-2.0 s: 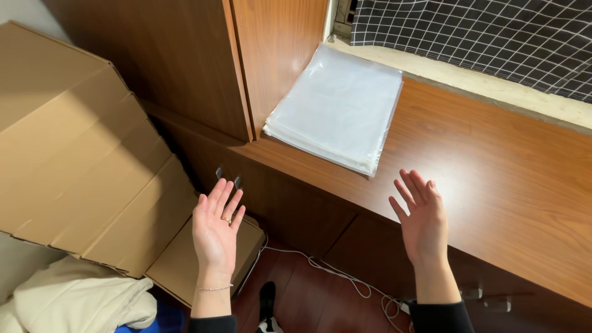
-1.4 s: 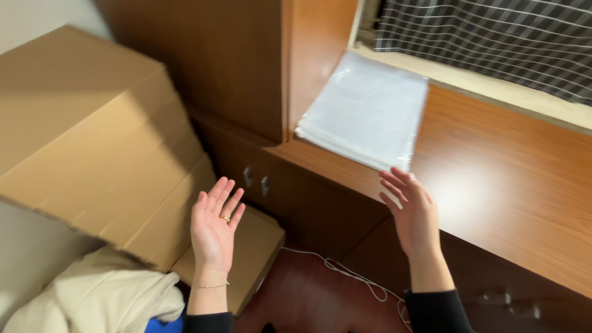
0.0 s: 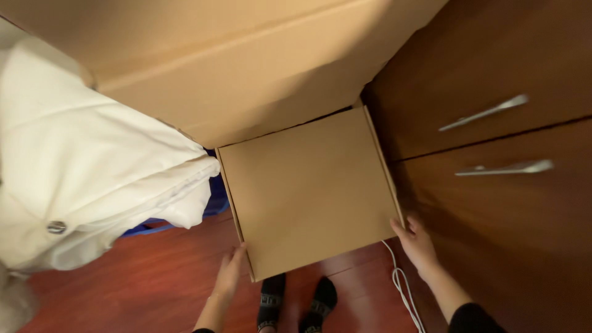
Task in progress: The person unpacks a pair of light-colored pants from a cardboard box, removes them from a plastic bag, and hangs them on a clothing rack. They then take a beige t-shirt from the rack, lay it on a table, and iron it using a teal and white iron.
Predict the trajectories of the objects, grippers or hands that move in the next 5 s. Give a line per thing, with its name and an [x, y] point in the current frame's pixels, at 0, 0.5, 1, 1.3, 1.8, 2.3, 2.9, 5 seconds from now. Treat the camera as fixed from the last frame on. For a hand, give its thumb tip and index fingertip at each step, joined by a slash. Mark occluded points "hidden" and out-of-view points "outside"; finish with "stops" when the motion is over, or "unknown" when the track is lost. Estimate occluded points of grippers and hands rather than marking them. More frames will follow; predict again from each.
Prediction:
flat cardboard box: [310, 190] [315, 200] [341, 264] outside hidden hidden hidden hidden
left hand: [241, 245]/[231, 249] [252, 257]/[252, 256] [236, 325]/[246, 314] outside unknown
right hand: [390, 223]/[405, 220] [395, 223]/[400, 225] [463, 300]/[456, 285] outside unknown

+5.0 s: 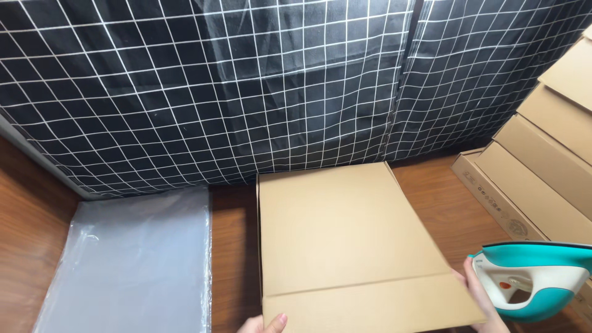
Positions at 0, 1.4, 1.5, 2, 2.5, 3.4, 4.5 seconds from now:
flat cardboard box: [347, 254] [322, 180] stops
clear plastic zip bag: hidden [332, 255] [332, 256] [337, 255] [385, 226] [172, 276] [129, 257]
light-colored pants: hidden [334, 243] [333, 242] [337, 248] [385, 219] [182, 260] [134, 243]
right hand: [461, 269]/[434, 267] [382, 254]/[398, 238] [375, 253]/[395, 237] [376, 257]/[372, 255] [431, 248]/[433, 224] [199, 284]/[219, 246] [183, 293]/[211, 272]

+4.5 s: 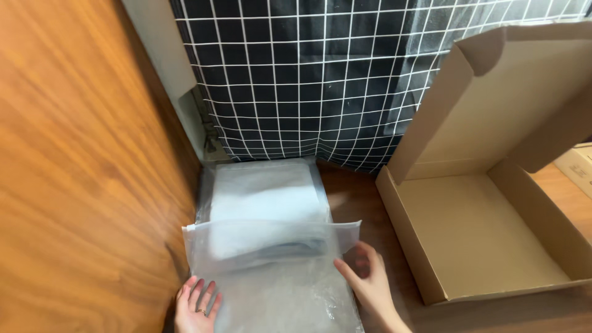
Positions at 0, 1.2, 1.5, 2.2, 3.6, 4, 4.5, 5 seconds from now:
clear plastic zip bag: [268, 220] [264, 242] [267, 246] [265, 258] [261, 252] [260, 253] [262, 256] [259, 261]
left hand: [183, 286]/[190, 278] [165, 311]/[188, 301] outside/[191, 318] outside outside outside outside outside
right hand: [336, 261]/[349, 245] [297, 262]/[303, 282] [276, 330]/outside outside [301, 323]/outside [342, 321]/outside [330, 331]/[340, 300] [286, 326]/[284, 320]

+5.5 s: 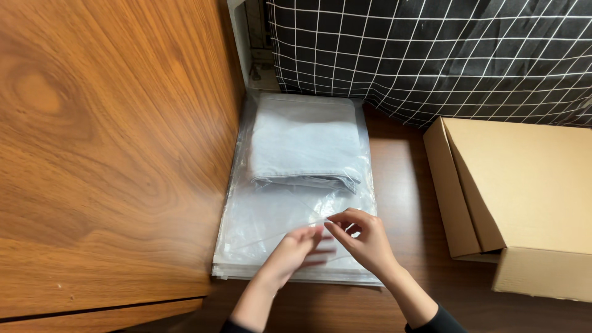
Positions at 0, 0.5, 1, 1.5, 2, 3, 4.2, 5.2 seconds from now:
clear plastic zip bag: [301, 185] [316, 182] [333, 190] [323, 194] [328, 189] [320, 188] [384, 293] [318, 124]
light-colored pants: [305, 143] [311, 140] [314, 160] [311, 163] [310, 209] outside [345, 169] [308, 183]
left hand: [318, 233]/[322, 230] [311, 151]/[304, 182] [322, 178]/[315, 192] [326, 178]/[308, 197] [326, 237]/[319, 244] outside [293, 211]/[292, 172] [292, 118]/[282, 101]
right hand: [325, 227]/[324, 229] [338, 237]/[333, 233] [346, 118]/[341, 111] [335, 119]/[337, 122] [327, 128]/[336, 118] [325, 131]/[333, 113] [389, 166]/[390, 177] [350, 130]/[352, 115]

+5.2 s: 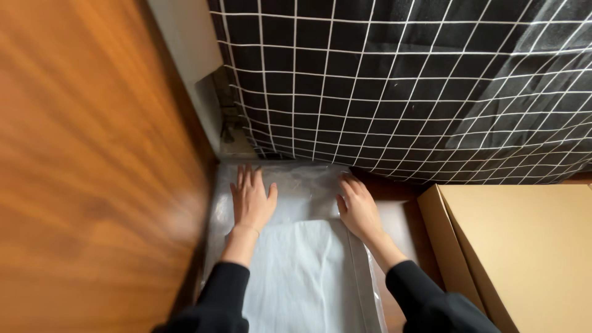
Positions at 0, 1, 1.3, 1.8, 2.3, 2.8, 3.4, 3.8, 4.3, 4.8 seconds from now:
clear plastic zip bag: [301, 199] [301, 193] [301, 193] [286, 289] [296, 310] [299, 330] outside outside stops
light-colored pants: [305, 279] [305, 279] [305, 279] [305, 279] [305, 279] [305, 279] [305, 279] [305, 279] [301, 272] [371, 298]
left hand: [270, 190]/[257, 171] [268, 186]/[248, 163] [311, 275]/[314, 261] outside outside outside outside outside [269, 270]/[245, 269] [289, 303]/[302, 281]
right hand: [336, 198]/[338, 179] [366, 224]/[361, 224] [378, 310]/[374, 301] outside outside outside outside [373, 323]/[379, 320] [330, 279]/[363, 278] outside

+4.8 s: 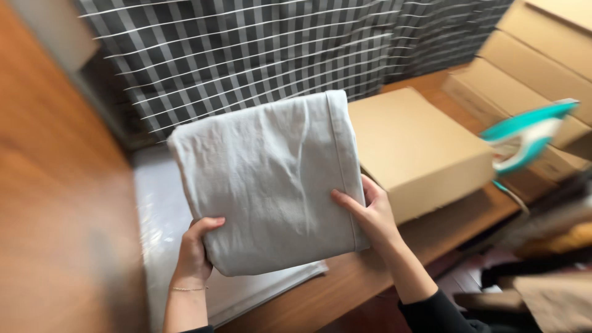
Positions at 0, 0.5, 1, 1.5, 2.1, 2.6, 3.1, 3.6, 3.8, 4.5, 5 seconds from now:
light-colored pants: [273, 183] [420, 248] outside outside outside hidden hidden hidden hidden hidden hidden
left hand: [218, 223]/[225, 209] [341, 279]/[344, 254] outside outside outside outside unknown
right hand: [330, 195]/[333, 188] [516, 299]/[505, 273] outside outside outside unknown

